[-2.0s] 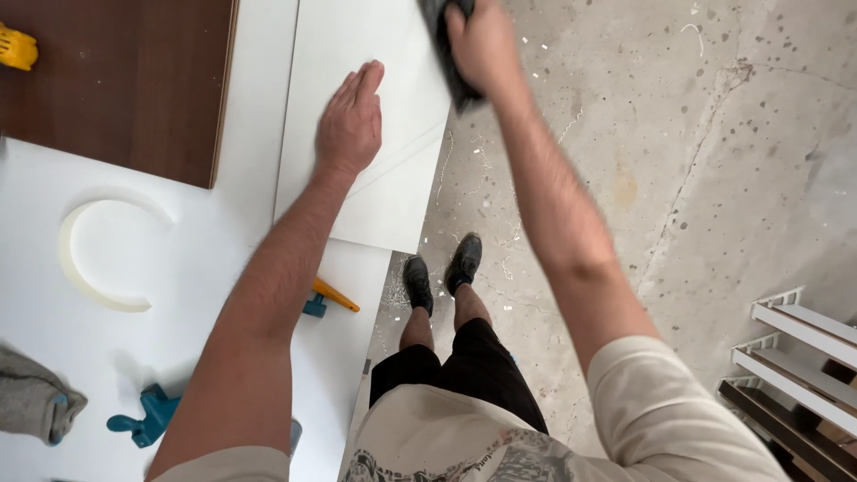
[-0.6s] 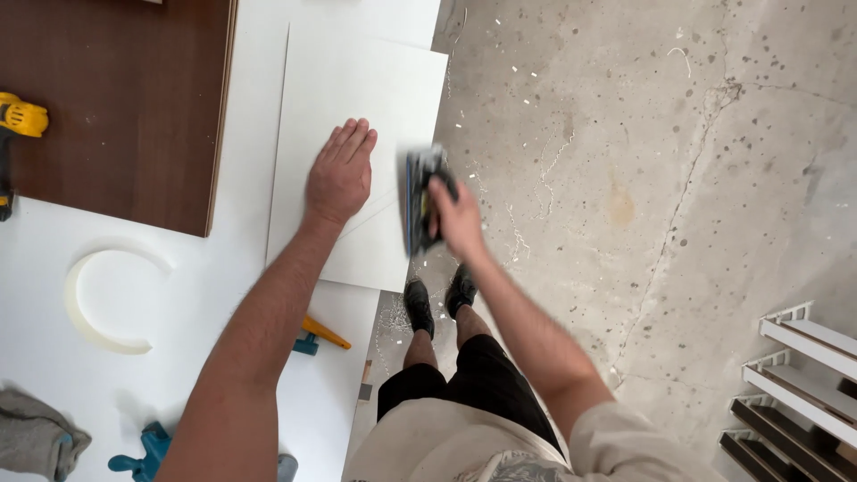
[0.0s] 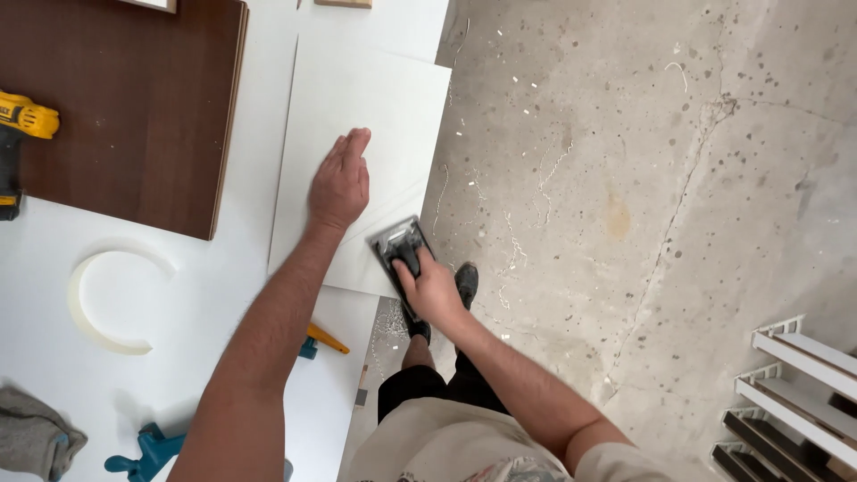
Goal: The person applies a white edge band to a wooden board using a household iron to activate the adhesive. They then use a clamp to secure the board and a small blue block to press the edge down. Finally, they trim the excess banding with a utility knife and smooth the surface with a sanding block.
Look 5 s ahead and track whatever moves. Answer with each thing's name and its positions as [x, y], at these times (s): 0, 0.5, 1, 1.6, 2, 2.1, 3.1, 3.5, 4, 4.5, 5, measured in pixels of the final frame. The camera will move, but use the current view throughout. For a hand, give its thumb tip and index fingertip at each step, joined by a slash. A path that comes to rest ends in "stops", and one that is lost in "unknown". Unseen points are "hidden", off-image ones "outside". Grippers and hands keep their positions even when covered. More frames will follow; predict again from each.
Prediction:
white rectangular board: [359, 169] [359, 169] [359, 169] [359, 169] [359, 169] [359, 169] [359, 169] [444, 226] [642, 345] [427, 200] [387, 182]
black hand sanding block: [406, 265] [417, 172] outside stops
left hand: [363, 157]/[365, 130] [369, 155]/[373, 128] [362, 157]/[369, 131] [361, 156]/[369, 129] [364, 154]/[371, 128] [365, 154]/[371, 128] [355, 148]/[332, 120] [413, 171]/[387, 162] [572, 367]/[570, 354] [360, 236]/[364, 221] [307, 211]/[319, 194]

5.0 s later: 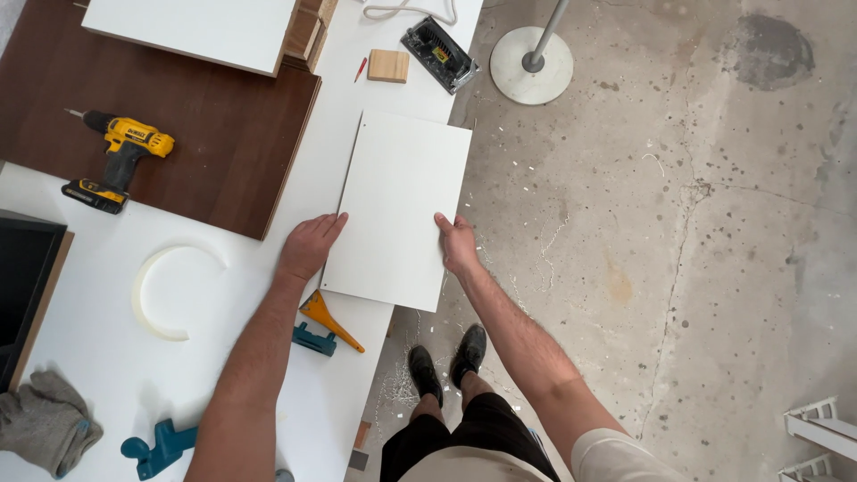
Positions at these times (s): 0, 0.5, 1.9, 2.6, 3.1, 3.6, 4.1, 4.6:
small teal edge trimmer: [315, 340] hidden [436, 307] [419, 324] [421, 317] [440, 237] [487, 110] [511, 207]
left hand: [334, 228]/[345, 215] [400, 182]/[373, 154] [397, 184]/[368, 154] stops
right hand: [433, 211]/[436, 213] [426, 207]/[444, 208] [438, 301]/[437, 304] [424, 317]/[424, 319] [423, 311]/[423, 312] [442, 231]/[442, 232] [500, 97]/[501, 112] [513, 193]/[508, 204]

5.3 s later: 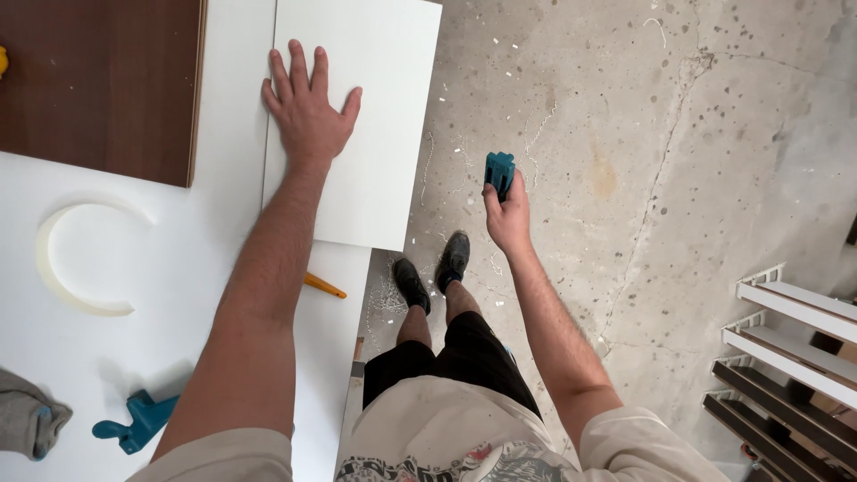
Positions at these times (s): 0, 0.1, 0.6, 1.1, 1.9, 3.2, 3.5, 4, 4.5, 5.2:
small teal edge trimmer: [499, 175] [503, 191] [506, 212] [497, 212] [497, 207] [299, 338] stops
orange blade scraper: [321, 284] [321, 284] [321, 284] [321, 284] [321, 284] hidden [354, 285] [385, 284] [391, 272] [401, 235]
right hand: [484, 187]/[496, 173] [489, 196]/[499, 187] [492, 211]/[491, 211] [488, 205]/[479, 202] [489, 197]/[478, 197] [315, 277]/[305, 285] [350, 295]/[354, 293] [387, 276]/[379, 279] [392, 259]/[389, 266] [402, 219]/[396, 222]

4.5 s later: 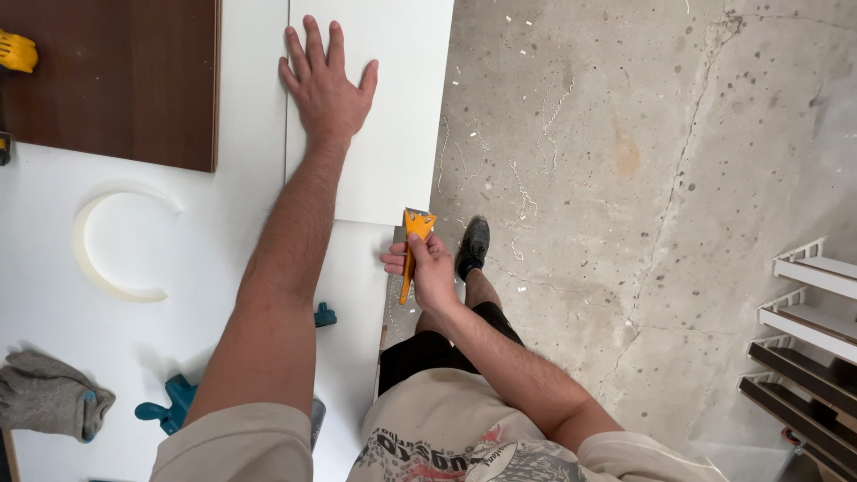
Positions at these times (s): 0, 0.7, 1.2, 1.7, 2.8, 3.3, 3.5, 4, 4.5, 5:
orange blade scraper: [412, 249] [422, 209] [429, 167] [436, 113] [460, 3] [517, 108] [516, 149] [521, 192] [344, 256] [335, 261]
right hand: [413, 236]/[410, 243] [421, 194]/[415, 198] [424, 150]/[423, 158] [433, 93]/[424, 103] outside [516, 87]/[506, 90] [514, 122]/[508, 125] [527, 151]/[520, 152] [342, 267]/[337, 243] [382, 106]/[393, 133]

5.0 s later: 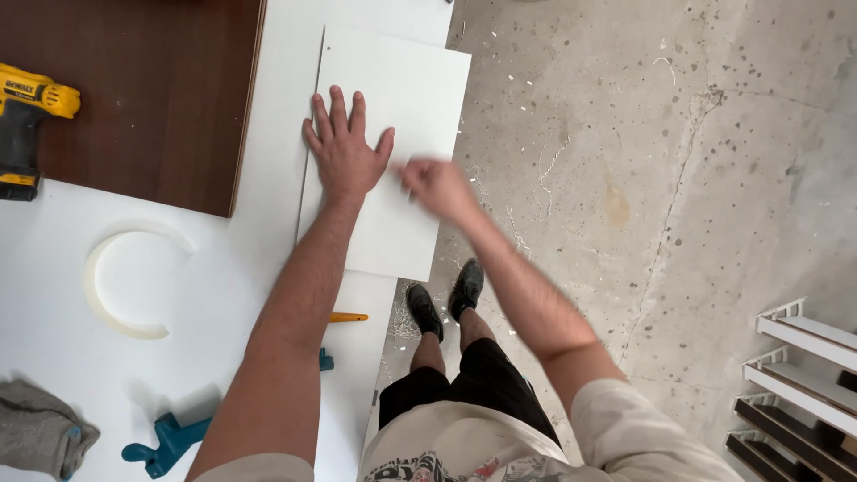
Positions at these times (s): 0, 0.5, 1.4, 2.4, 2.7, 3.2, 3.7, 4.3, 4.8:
black hand sanding block: hidden outside [444, 237] [441, 246] [474, 85] [465, 110] [460, 107] [465, 110] [451, 113]
left hand: [389, 129]/[357, 94] [395, 130]/[363, 95] [389, 126]/[356, 90] [391, 128]/[356, 91] [392, 130]/[359, 94] [391, 128]/[357, 93] [385, 125]/[359, 94] [380, 125]/[359, 94] [373, 123]/[360, 96]
right hand: [398, 166]/[405, 190] outside [461, 225]/[455, 225] [452, 235]/[448, 238] [487, 56]/[484, 63] [474, 78]/[480, 64] [467, 72]/[471, 83] [476, 88]/[476, 95] [459, 89]/[461, 85]

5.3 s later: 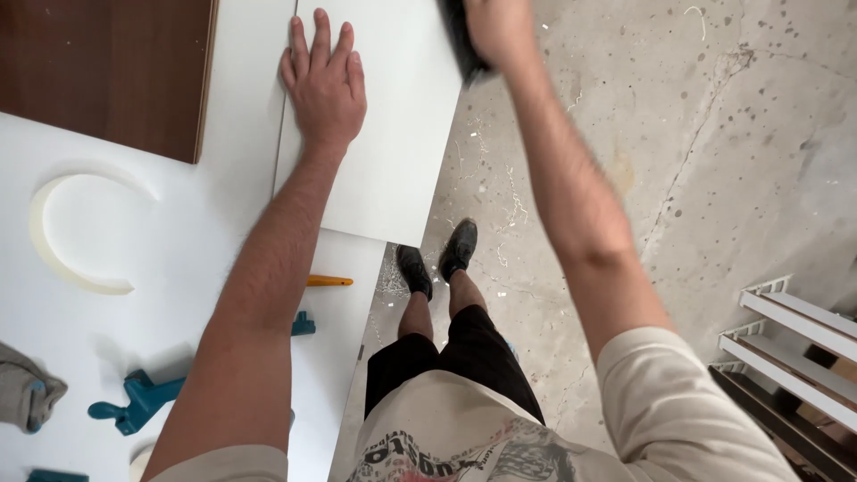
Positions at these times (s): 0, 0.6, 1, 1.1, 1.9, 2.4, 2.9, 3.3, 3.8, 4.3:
black hand sanding block: [465, 27] [429, 126] [484, 18] [473, 50] [393, 284] [454, 142] [429, 220] [434, 184] [446, 100] hidden
left hand: [354, 55]/[349, 25] [346, 57]/[346, 30] [346, 53]/[346, 25] [346, 53]/[347, 26] [350, 55]/[346, 27] [373, 60]/[349, 23] [372, 63]/[348, 26] [367, 60]/[349, 27] [360, 62]/[349, 29] [354, 60]/[350, 29]
right hand: [465, 14]/[471, 20] [431, 107]/[438, 94] [463, 5]/[471, 4] unknown

